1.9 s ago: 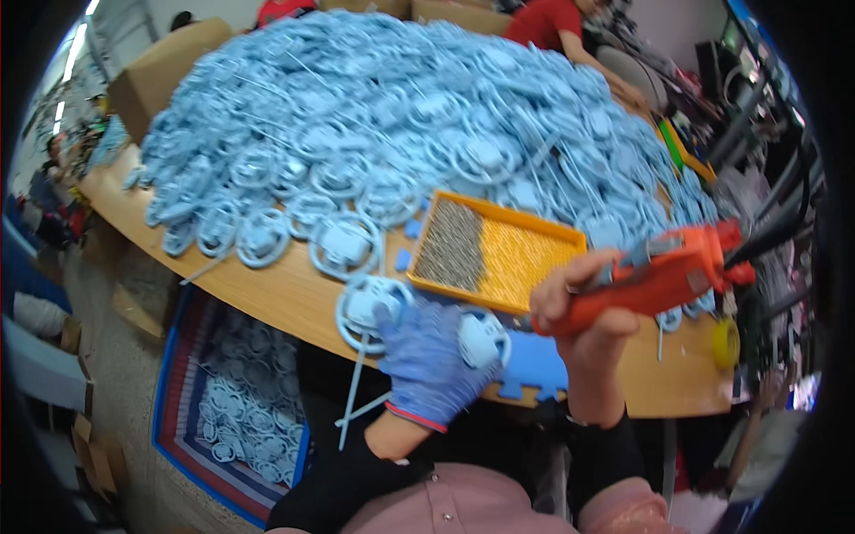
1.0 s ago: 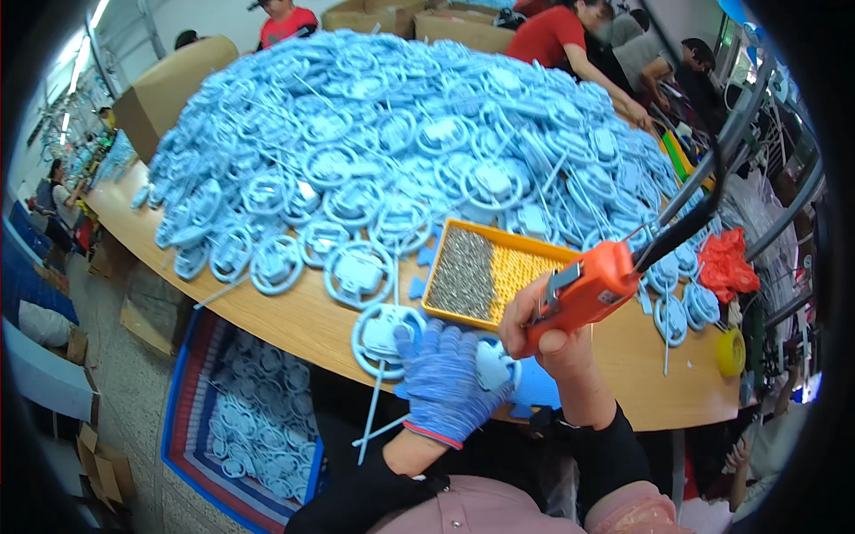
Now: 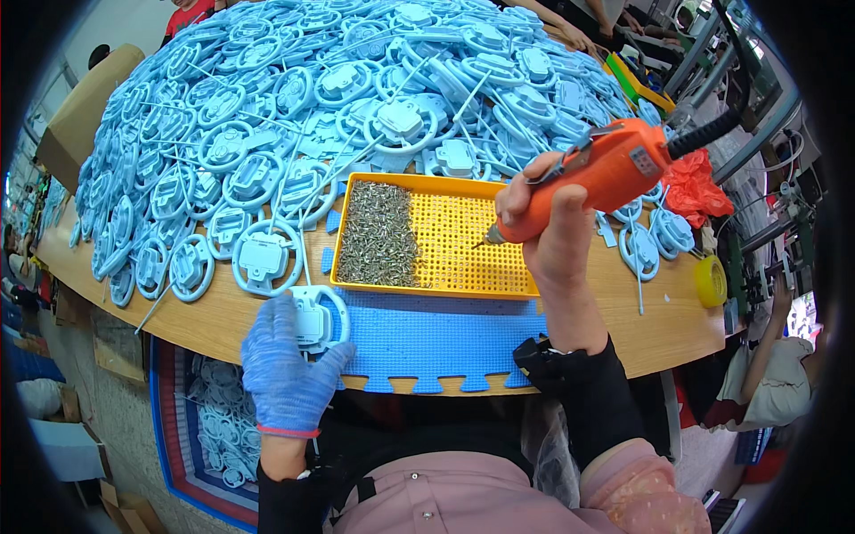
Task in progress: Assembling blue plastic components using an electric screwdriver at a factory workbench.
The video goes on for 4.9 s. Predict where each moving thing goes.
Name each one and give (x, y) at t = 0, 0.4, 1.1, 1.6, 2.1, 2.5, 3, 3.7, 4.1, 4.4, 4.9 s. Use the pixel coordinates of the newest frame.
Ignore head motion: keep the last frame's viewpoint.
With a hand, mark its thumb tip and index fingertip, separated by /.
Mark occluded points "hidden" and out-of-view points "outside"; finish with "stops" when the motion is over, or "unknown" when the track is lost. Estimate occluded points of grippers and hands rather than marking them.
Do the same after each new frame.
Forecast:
orange electric screwdriver: (588, 180) (571, 171) (590, 185) (490, 279) (482, 258) (577, 172) (562, 172) (589, 249) (477, 329) (465, 324) (464, 316)
blue plastic steering wheel with rod: (313, 320) (345, 340) (411, 328) (409, 332) (399, 347) hidden hidden hidden hidden hidden hidden
blue plastic steering wheel with rod: (267, 256) (267, 256) (267, 256) (267, 256) (267, 256) (267, 256) (270, 259) (383, 334) (381, 344) (379, 337) (403, 337)
left hand: (330, 349)/(281, 301) (362, 354)/(328, 305) (421, 358)/(384, 300) (424, 352)/(384, 306) (413, 364)/(375, 327) (262, 361)/(230, 298) (274, 276)/(284, 218) (400, 350)/(363, 287) (407, 360)/(355, 300) (404, 355)/(355, 294) (423, 350)/(397, 287)
right hand: (580, 196)/(532, 171) (562, 182)/(522, 168) (652, 200)/(539, 150) (499, 353)/(431, 274) (441, 329)/(406, 253) (574, 185)/(527, 163) (553, 187)/(513, 175) (622, 327)/(499, 223) (440, 420)/(389, 316) (422, 413)/(385, 314) (427, 388)/(404, 342)

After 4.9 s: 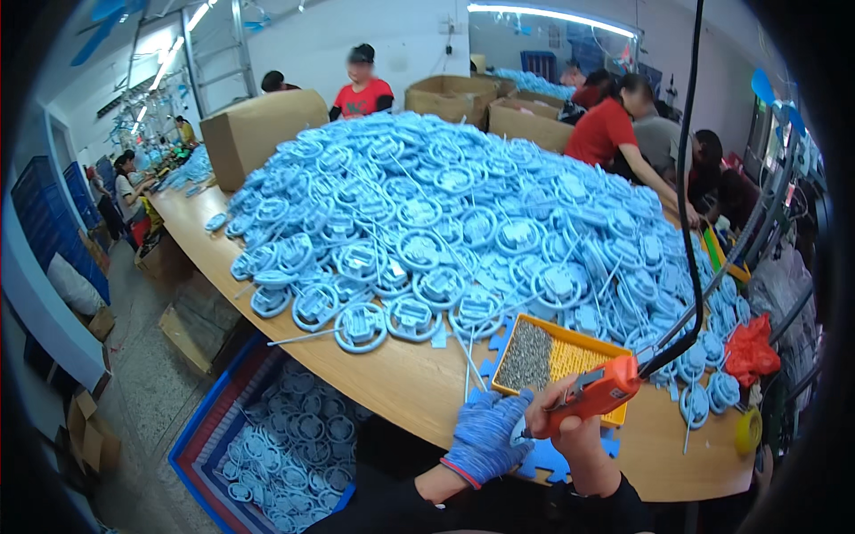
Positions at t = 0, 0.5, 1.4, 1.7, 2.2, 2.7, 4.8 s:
orange electric screwdriver: (590, 396) (679, 390) (664, 379) (669, 384) (686, 377) (706, 341) (690, 290)
blue plastic steering wheel with rod: (516, 427) (384, 438) hidden hidden hidden hidden hidden
left hand: (526, 440)/(525, 391) (402, 439)/(383, 412) (192, 75)/outside (359, 213)/(398, 109) (333, 364)/(345, 294) (426, 309)/(439, 270) (492, 361)/(476, 315)
right hand: (570, 425)/(546, 413) (681, 403)/(655, 376) (665, 395)/(635, 370) (666, 395)/(640, 374) (665, 398)/(660, 368) (688, 351)/(690, 335) (665, 301)/(668, 287)

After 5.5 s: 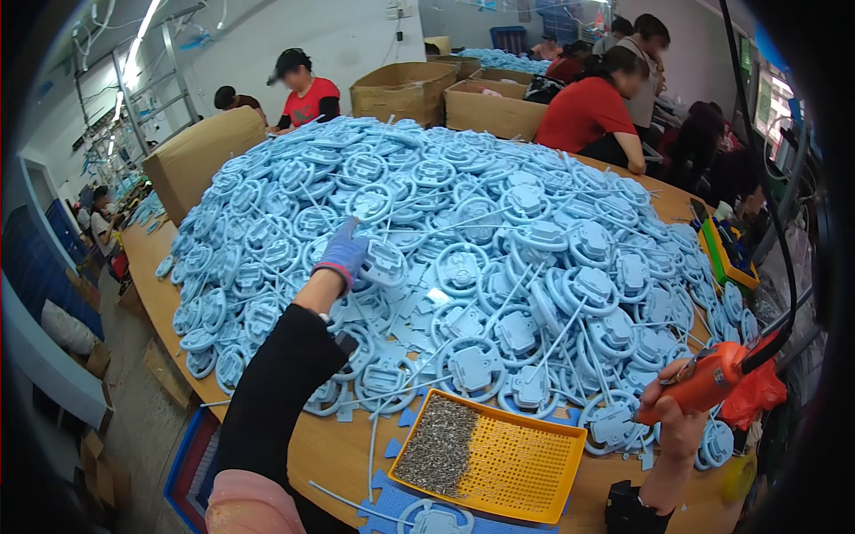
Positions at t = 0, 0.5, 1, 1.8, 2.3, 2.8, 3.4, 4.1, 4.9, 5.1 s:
orange electric screwdriver: (695, 383) (683, 393) (673, 400) (694, 389) (696, 387) (677, 394) (676, 394) (603, 484) (647, 498) (648, 503)
blue plastic steering wheel with rod: (382, 260) (274, 251) (355, 341) hidden hidden hidden hidden hidden hidden hidden
blue plastic steering wheel with rod: hidden hidden hidden hidden (584, 301) (381, 332) (348, 391) (363, 458) (346, 451) (321, 440)
left hand: (368, 244)/(359, 222) (263, 239)/(275, 236) (367, 372)/(362, 318) (533, 326)/(561, 283) (567, 321)/(576, 315) (411, 312)/(426, 302) (323, 357)/(322, 311) (327, 452)/(305, 422) (357, 445)/(328, 416) (392, 433)/(366, 415)
right hand: (656, 401)/(680, 368) (650, 408)/(663, 375) (635, 420)/(649, 383) (648, 410)/(666, 377) (656, 411)/(672, 375) (643, 411)/(662, 382) (632, 418)/(646, 383) (557, 498)/(566, 475) (617, 511)/(627, 478) (621, 519)/(627, 482)

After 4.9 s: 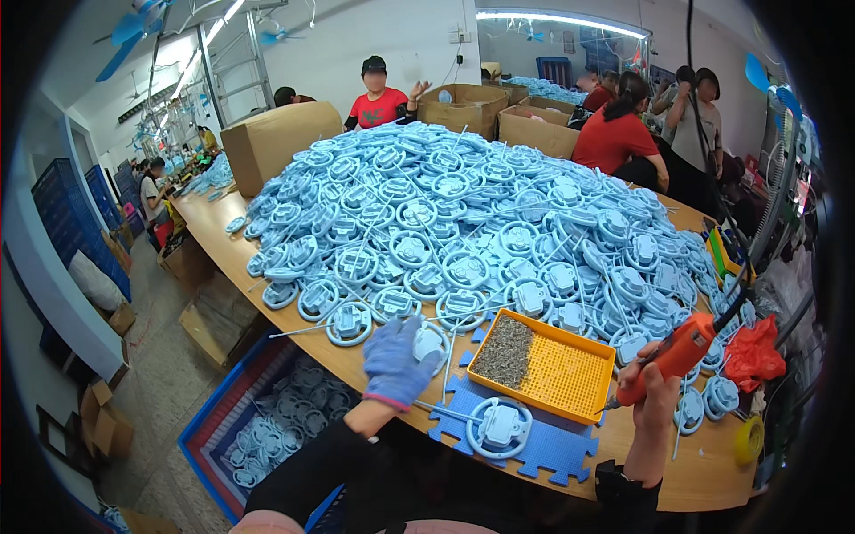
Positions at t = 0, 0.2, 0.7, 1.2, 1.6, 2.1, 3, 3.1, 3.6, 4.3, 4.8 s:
orange electric screwdriver: (665, 360) (667, 356) (661, 352) (666, 352) (643, 341) (648, 335) (649, 336) (661, 338) (588, 372) (566, 358) (630, 335)
blue plastic steering wheel with rod: (426, 346) (399, 346) (406, 347) (406, 347) (410, 345) (420, 340) (432, 370) stops
left hand: (432, 349)/(413, 320) (458, 346)/(436, 333) (436, 290)/(423, 289) (351, 226)/(338, 206) (396, 365)/(415, 329) (411, 356)/(423, 318) (520, 455)/(506, 410) (520, 451)/(506, 408) (517, 437)/(497, 399) (517, 428)/(504, 395) (408, 435)/(403, 377)
right hand: (645, 365)/(646, 351) (650, 362)/(647, 348) (644, 358)/(642, 344) (645, 362)/(647, 344) (634, 346)/(624, 332) (642, 338)/(627, 322) (643, 341)/(636, 323) (666, 350)/(649, 324) (584, 400)/(555, 364) (554, 375)/(534, 364) (622, 342)/(608, 325)

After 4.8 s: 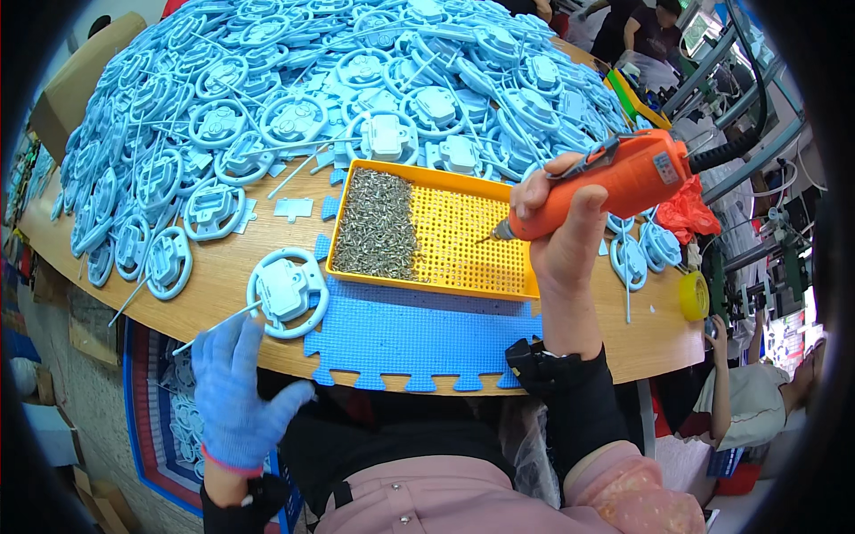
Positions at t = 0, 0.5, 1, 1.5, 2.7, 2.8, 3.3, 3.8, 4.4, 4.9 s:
orange electric screwdriver: (601, 184) (578, 170) (616, 202) (509, 256) (616, 190) (612, 197) (610, 201) (640, 209) (471, 241) (444, 250)
blue plastic steering wheel with rod: (286, 291) (291, 295) (388, 326) (387, 333) hidden hidden hidden hidden hidden hidden
blue plastic steering wheel with rod: (382, 138) (382, 138) (382, 138) (382, 138) (392, 133) (390, 135) (362, 109) (361, 337) (358, 325) (366, 347)
left hand: (298, 394)/(249, 322) (308, 325)/(275, 261) (419, 348)/(373, 293) (417, 344)/(377, 299) (393, 158)/(383, 104) (393, 159)/(383, 103) (366, 111)/(357, 88) (355, 348)/(344, 303) (382, 347)/(350, 293) (392, 356)/(372, 311)
right hand: (602, 198)/(550, 166) (578, 176)/(535, 159) (674, 241)/(577, 164) (474, 343)/(422, 254) (636, 222)/(565, 186) (637, 230)/(562, 196) (619, 235)/(552, 206) (653, 251)/(577, 195) (416, 345)/(377, 254) (423, 294)/(395, 259)

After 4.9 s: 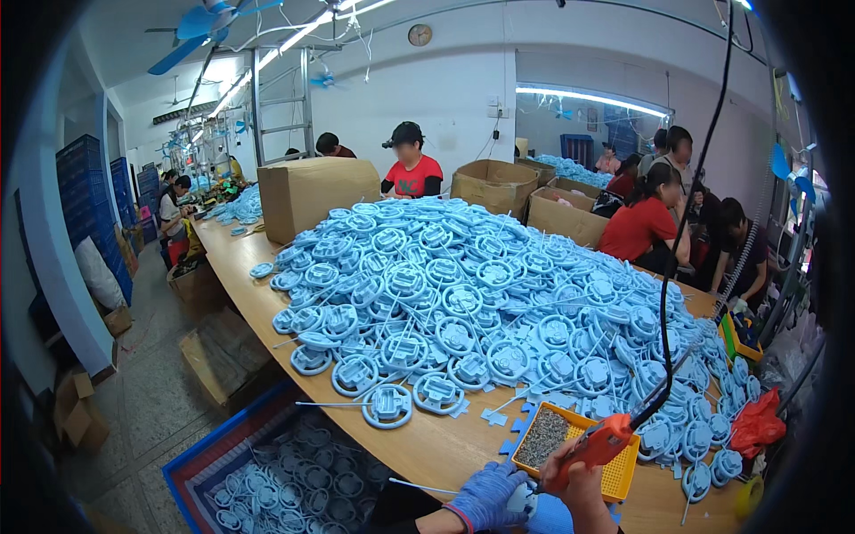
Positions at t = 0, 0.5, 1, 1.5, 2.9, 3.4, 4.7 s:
orange electric screwdriver: (590, 451) (660, 440) (673, 438) (674, 432) (670, 443) (669, 450) (658, 429)
blue plastic steering wheel with rod: hidden (475, 365) (475, 365) (482, 358) (457, 216) (528, 511) (547, 504)
left hand: (525, 511)/(527, 483) (404, 451)/(391, 399) (454, 358)/(468, 329) (456, 331)/(468, 324) (453, 220)/(456, 220) (521, 500)/(520, 502) (539, 528)/(549, 487)
right hand: (579, 465)/(565, 454) (663, 452)/(640, 435) (676, 451)/(655, 438) (677, 444)/(659, 435) (667, 456)/(650, 437) (663, 459)/(650, 442) (647, 433)/(638, 427)

